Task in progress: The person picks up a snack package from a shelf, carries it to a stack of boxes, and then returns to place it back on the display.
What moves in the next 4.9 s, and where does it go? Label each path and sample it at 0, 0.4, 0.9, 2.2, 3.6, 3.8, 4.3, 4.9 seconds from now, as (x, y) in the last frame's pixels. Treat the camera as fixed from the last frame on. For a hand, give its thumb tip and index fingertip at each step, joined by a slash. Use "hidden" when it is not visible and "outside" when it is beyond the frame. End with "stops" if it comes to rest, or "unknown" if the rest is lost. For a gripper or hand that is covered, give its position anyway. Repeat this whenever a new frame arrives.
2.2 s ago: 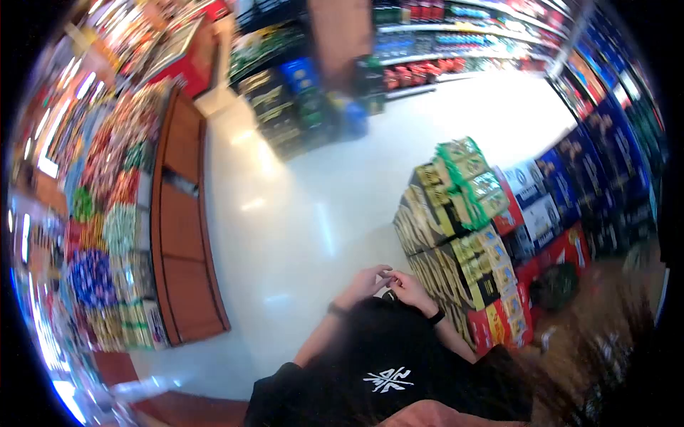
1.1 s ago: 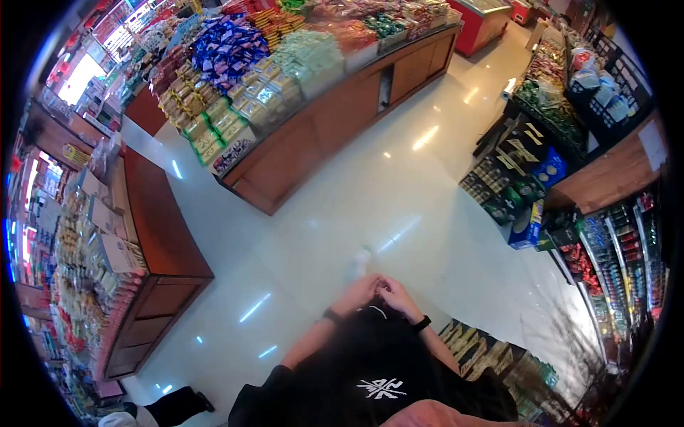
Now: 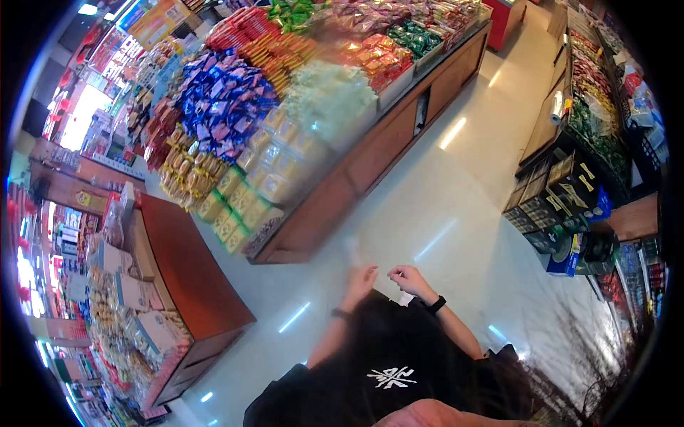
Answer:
yellow cracker pack with blue label: hidden (307, 146) (307, 146) (302, 147) (271, 186) (273, 187) (278, 186) (284, 187)
left hand: (377, 272)/(375, 265) (320, 206)/(320, 202) (304, 163)/(305, 161) (299, 154)/(301, 153) (263, 187)/(264, 197) (267, 194)/(268, 202) (272, 192)/(275, 199) (279, 198)/(281, 202)
right hand: (392, 274)/(390, 273) (341, 221)/(342, 220) (306, 157)/(312, 152) (296, 140)/(298, 143) (277, 185)/(281, 179) (270, 180)/(275, 180) (274, 181)/(280, 177) (275, 185)/(280, 182)

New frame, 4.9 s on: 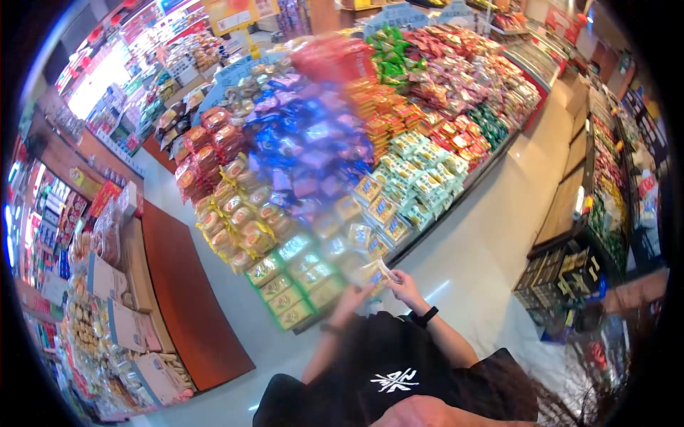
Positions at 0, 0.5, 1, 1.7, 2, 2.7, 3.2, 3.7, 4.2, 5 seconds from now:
yellow cracker pack with blue label: (375, 274) (435, 344) outside outside outside outside outside outside hidden outside
left hand: (371, 286)/(366, 288) (426, 351)/(423, 347) outside outside outside outside outside unknown
right hand: (384, 281)/(385, 275) (439, 364)/(442, 359) outside outside outside outside outside unknown

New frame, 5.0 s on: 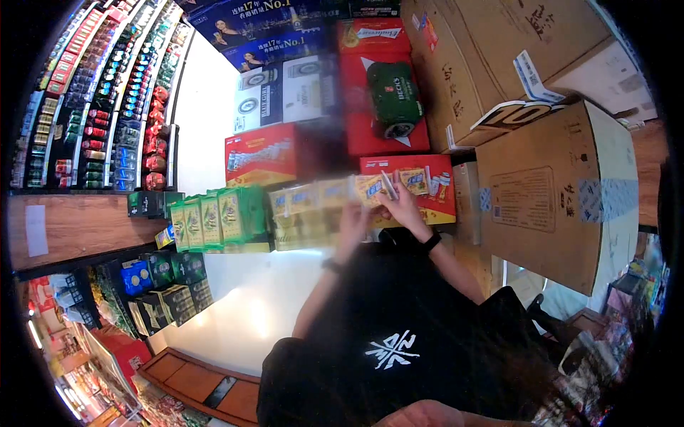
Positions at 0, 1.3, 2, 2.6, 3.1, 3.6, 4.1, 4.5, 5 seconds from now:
left hand: (367, 207)/(361, 203) (379, 199)/(378, 178) (382, 204)/(378, 182) (348, 258)/(344, 253) (365, 300)/(357, 293) (338, 353)/(330, 344) (330, 401)/(327, 397) (324, 417)/(321, 413) (291, 424)/(289, 418)
right hand: (380, 194)/(387, 188) (417, 184)/(417, 187) (418, 186)/(428, 187) (353, 260)/(353, 256) (366, 300)/(361, 295) (338, 365)/(335, 356) (336, 408)/(331, 403) outside/(328, 426) outside

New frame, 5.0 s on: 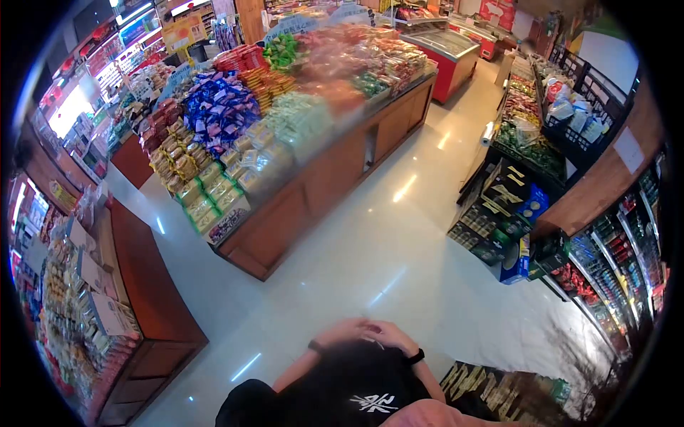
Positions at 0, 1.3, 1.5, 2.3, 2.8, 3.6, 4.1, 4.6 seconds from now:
left hand: (369, 329)/(371, 326) (273, 190)/(274, 190) (267, 180)/(266, 180) (250, 148)/(252, 151) (246, 148)/(249, 152) (261, 133)/(259, 138) (258, 135)/(259, 141) (253, 134)/(258, 141)
right hand: (365, 332)/(362, 325) (264, 193)/(267, 187) (259, 185)/(263, 182) (282, 139)/(284, 141) (271, 144)/(274, 138) (263, 136)/(263, 139) (263, 134)/(263, 140) (256, 132)/(256, 140)

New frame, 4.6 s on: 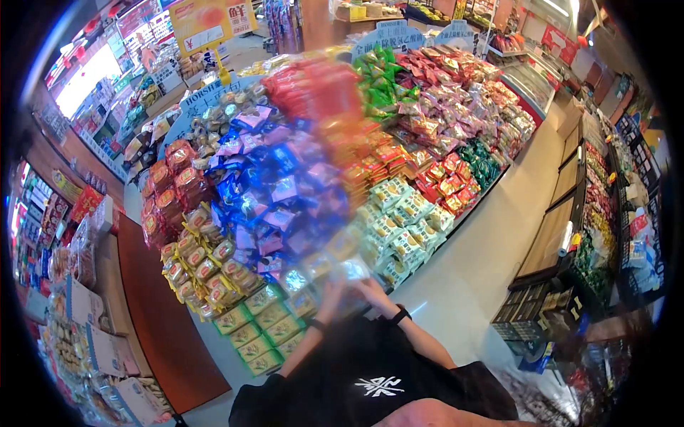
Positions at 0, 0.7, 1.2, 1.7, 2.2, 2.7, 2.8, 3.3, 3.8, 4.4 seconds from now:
yellow cracker pack with blue label: (349, 272) (350, 284) (360, 316) (434, 365) outside outside outside outside outside hidden
left hand: (343, 277)/(346, 278) (344, 284)/(339, 278) (362, 325)/(355, 313) (432, 366)/(430, 358) outside/(463, 420) outside outside outside outside unknown
right hand: (352, 283)/(349, 289) (363, 292)/(360, 285) (371, 329)/(367, 319) (434, 378)/(440, 359) outside/(470, 423) outside outside outside outside unknown

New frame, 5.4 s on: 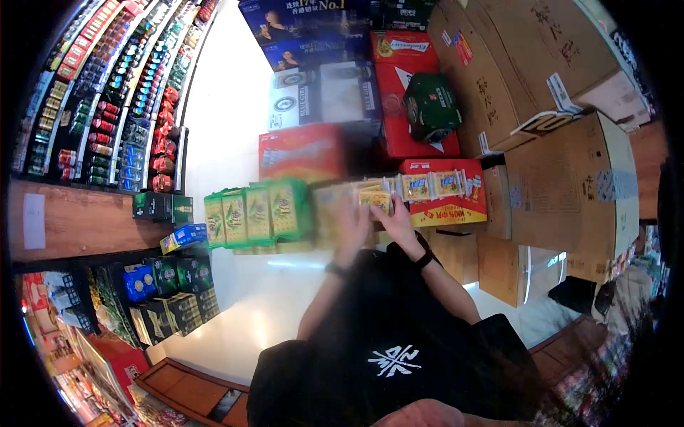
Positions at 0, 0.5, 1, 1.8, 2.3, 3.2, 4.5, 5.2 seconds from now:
yellow cracker pack with blue label: (373, 200) (371, 202) (367, 204) (407, 194) (406, 196) (430, 187) (413, 185) (413, 185)
left hand: (367, 205)/(351, 191) (361, 207)/(351, 195) (364, 204)/(347, 195) (414, 202)/(394, 185) (413, 203)/(395, 183) (429, 200)/(420, 179) (398, 282)/(390, 280) (331, 363)/(322, 362)
right hand: (376, 207)/(386, 197) (374, 210)/(382, 196) (376, 210)/(384, 198) (414, 195)/(424, 187) (413, 195)/(423, 186) (442, 183)/(451, 174) (428, 276)/(427, 275) (383, 314)/(383, 311)

